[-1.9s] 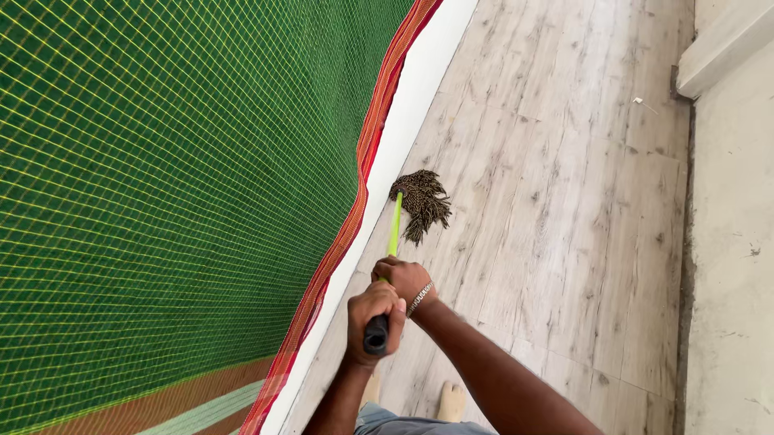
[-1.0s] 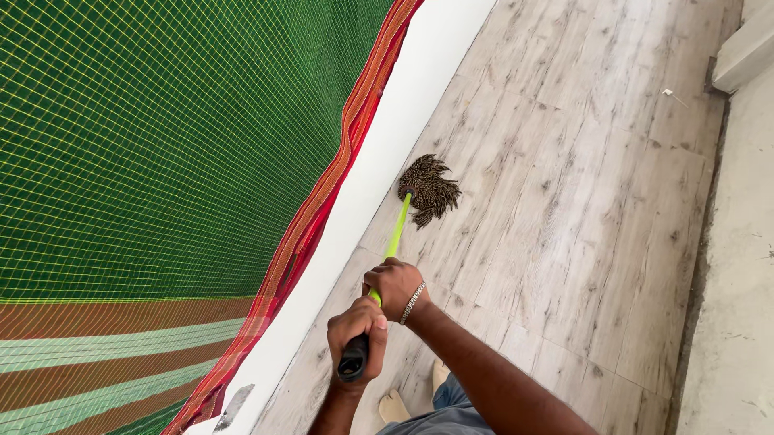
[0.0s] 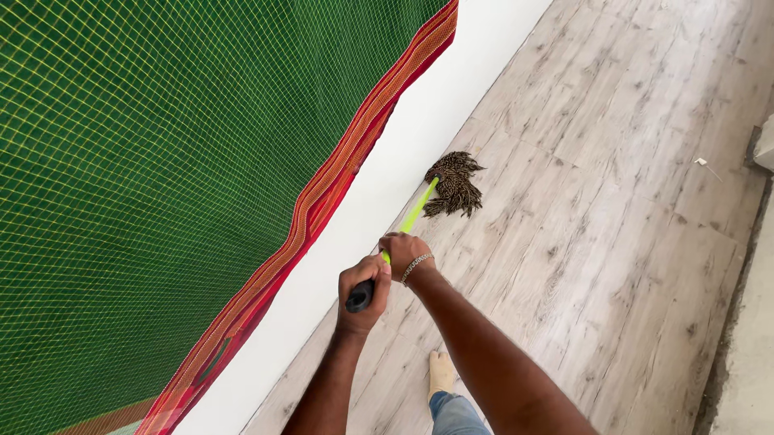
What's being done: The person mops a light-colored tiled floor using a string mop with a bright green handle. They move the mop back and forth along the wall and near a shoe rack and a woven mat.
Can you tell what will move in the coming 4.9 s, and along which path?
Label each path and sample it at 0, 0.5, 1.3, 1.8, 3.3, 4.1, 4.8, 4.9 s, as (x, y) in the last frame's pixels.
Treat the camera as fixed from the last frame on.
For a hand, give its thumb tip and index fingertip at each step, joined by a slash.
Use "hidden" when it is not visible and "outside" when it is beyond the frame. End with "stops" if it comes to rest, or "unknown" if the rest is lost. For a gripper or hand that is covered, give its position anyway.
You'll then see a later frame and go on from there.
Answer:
string mop with bright green handle: (417, 209) (412, 300) (449, 223) (431, 223) (450, 277) (509, 359) (549, 230) (556, 236)
left hand: (386, 262)/(373, 279) (334, 409)/(337, 432) (450, 309)/(431, 310) (408, 334)/(387, 334) (468, 395)/(441, 403) outside (578, 313)/(561, 313) (586, 328)/(569, 329)
right hand: (381, 257)/(384, 253) (352, 377)/(362, 365) (425, 263)/(425, 267) (395, 287)/(397, 283) (430, 324)/(431, 319) (469, 420)/(483, 404) (518, 274)/(524, 259) (521, 284)/(529, 270)

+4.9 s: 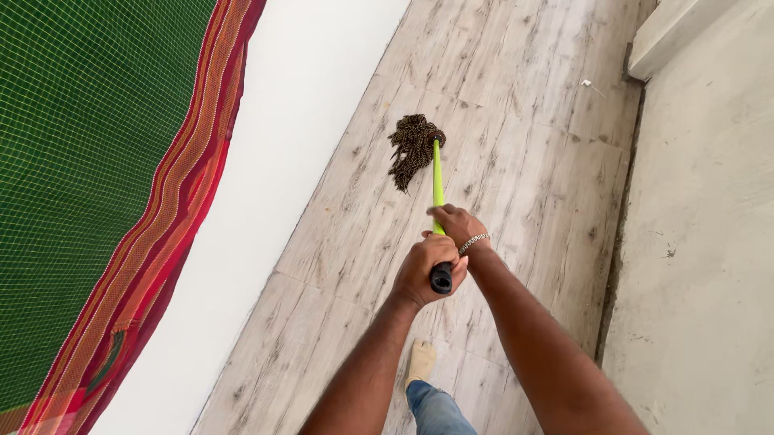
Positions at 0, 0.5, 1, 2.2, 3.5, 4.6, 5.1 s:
string mop with bright green handle: (438, 181) (478, 318) (473, 222) (486, 211) (502, 222) (580, 227) (601, 215)
left hand: (465, 261)/(448, 264) outside (491, 295)/(476, 300) (517, 295)/(498, 297) (522, 312)/(504, 313) (590, 317)/(579, 313) (609, 316)/(595, 312)
right hand: (425, 234)/(432, 220) (458, 387)/(464, 376) (459, 258)/(456, 245) (469, 245)/(465, 248) (482, 268)/(479, 263) (551, 275)/(549, 269) (553, 267)/(550, 264)

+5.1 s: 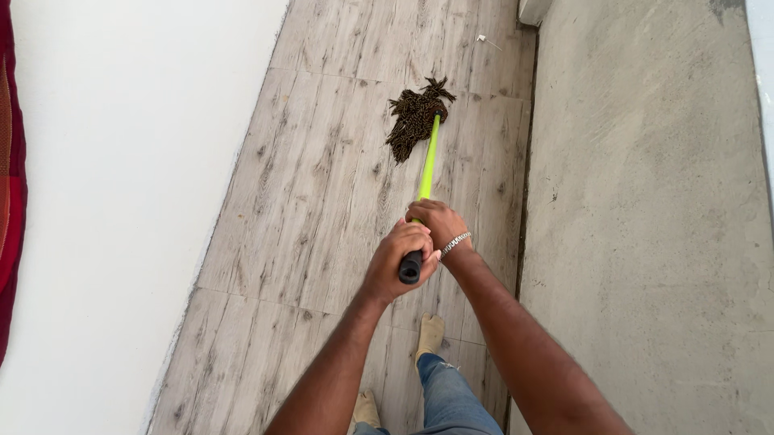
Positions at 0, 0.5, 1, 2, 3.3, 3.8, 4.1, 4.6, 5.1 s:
string mop with bright green handle: (429, 167) (459, 246) (425, 140) (448, 179) (483, 203) (470, 201) (473, 208) (510, 112) (485, 167)
left hand: (437, 257)/(421, 256) (516, 413)/(487, 411) (434, 225)/(417, 227) (424, 276)/(402, 276) (456, 302)/(433, 303) (428, 320)/(404, 329) (463, 339)/(447, 347) (519, 184)/(502, 187) (492, 283)/(483, 292)
right hand: (415, 224)/(414, 222) (444, 322)/(452, 317) (414, 198)/(412, 194) (428, 215)/(428, 203) (455, 238)/(456, 227) (435, 242)/(438, 236) (450, 247)/(446, 241) (494, 164)/(485, 161) (468, 223)/(461, 219)

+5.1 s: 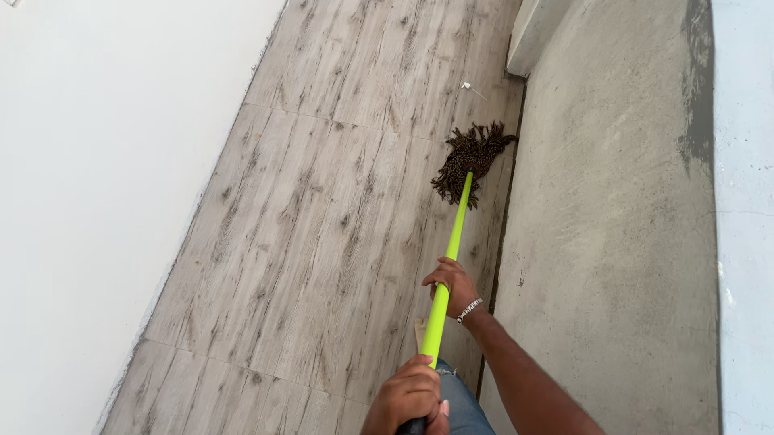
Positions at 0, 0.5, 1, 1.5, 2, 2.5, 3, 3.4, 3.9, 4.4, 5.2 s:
string mop with bright green handle: (455, 239) (357, 317) (362, 272) (368, 221) (249, 314) (224, 327) (250, 216) (236, 247) (203, 298) (157, 266) (177, 285)
left hand: (441, 399)/(427, 411) outside (286, 395)/(284, 420) (313, 303)/(305, 321) outside outside (154, 291)/(166, 309) (123, 353)/(134, 373) outside (67, 352)/(70, 368) (111, 386)/(99, 408)
right hand: (435, 289)/(427, 285) (324, 385)/(330, 373) (361, 309)/(353, 302) (379, 255)/(366, 253) (250, 355)/(240, 358) (236, 368)/(227, 362) (269, 242)/(263, 233) (255, 282)/(248, 271) (222, 337)/(215, 328) (184, 295)/(178, 287) (201, 314)/(217, 303)

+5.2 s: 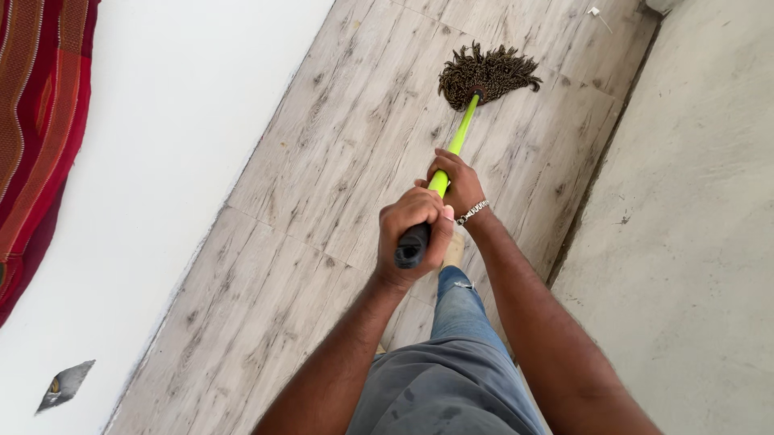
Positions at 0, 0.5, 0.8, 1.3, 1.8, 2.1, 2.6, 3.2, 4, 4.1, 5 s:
string mop with bright green handle: (460, 138) (525, 100) (506, 62) (463, 69) (437, 178) (432, 165) (427, 47) (394, 14) (380, 124) (375, 138) (360, 36)
left hand: (446, 208)/(430, 226) (572, 192)/(550, 198) (552, 140)/(536, 144) (478, 134)/(462, 141) (451, 284)/(433, 295) (459, 257)/(441, 271) (462, 94)/(445, 105) (412, 49)/(397, 59) (381, 192)/(367, 205) (373, 206)/(360, 220) (384, 80)/(367, 94)
right hand: (420, 183)/(435, 177) (502, 158)/(513, 152) (493, 123)/(499, 117) (441, 126)/(444, 121) (413, 234)/(418, 230) (423, 220)/(422, 212) (427, 101)/(424, 94) (395, 73)/(391, 69) (369, 174)/(373, 168) (366, 186)/(364, 180) (373, 101)/(368, 98)

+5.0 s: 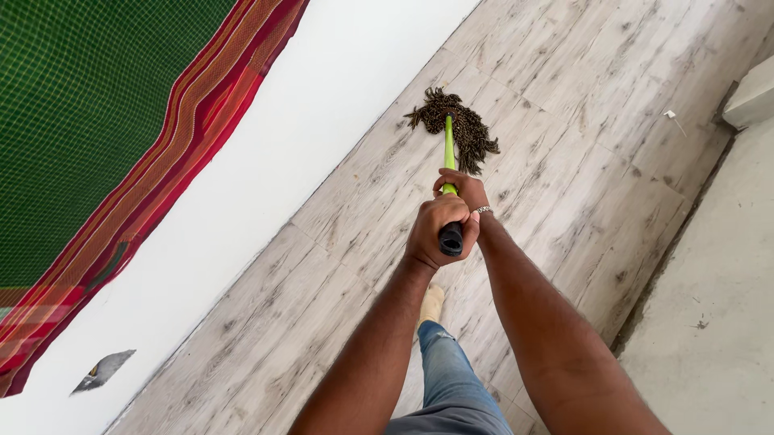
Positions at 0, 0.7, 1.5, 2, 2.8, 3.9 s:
string mop with bright green handle: (449, 149) (423, 100) (370, 152) (398, 108) (443, 31) (665, 109)
left hand: (475, 217)/(456, 229) (437, 147)/(420, 158) (333, 223)/(317, 231) (377, 156)/(364, 168) (471, 59)/(455, 67) (701, 167)/(681, 163)
right hand: (444, 196)/(440, 193) (418, 153)/(413, 149) (353, 215)/(350, 207) (382, 161)/(377, 156) (434, 82)/(431, 78) (644, 158)/(641, 138)

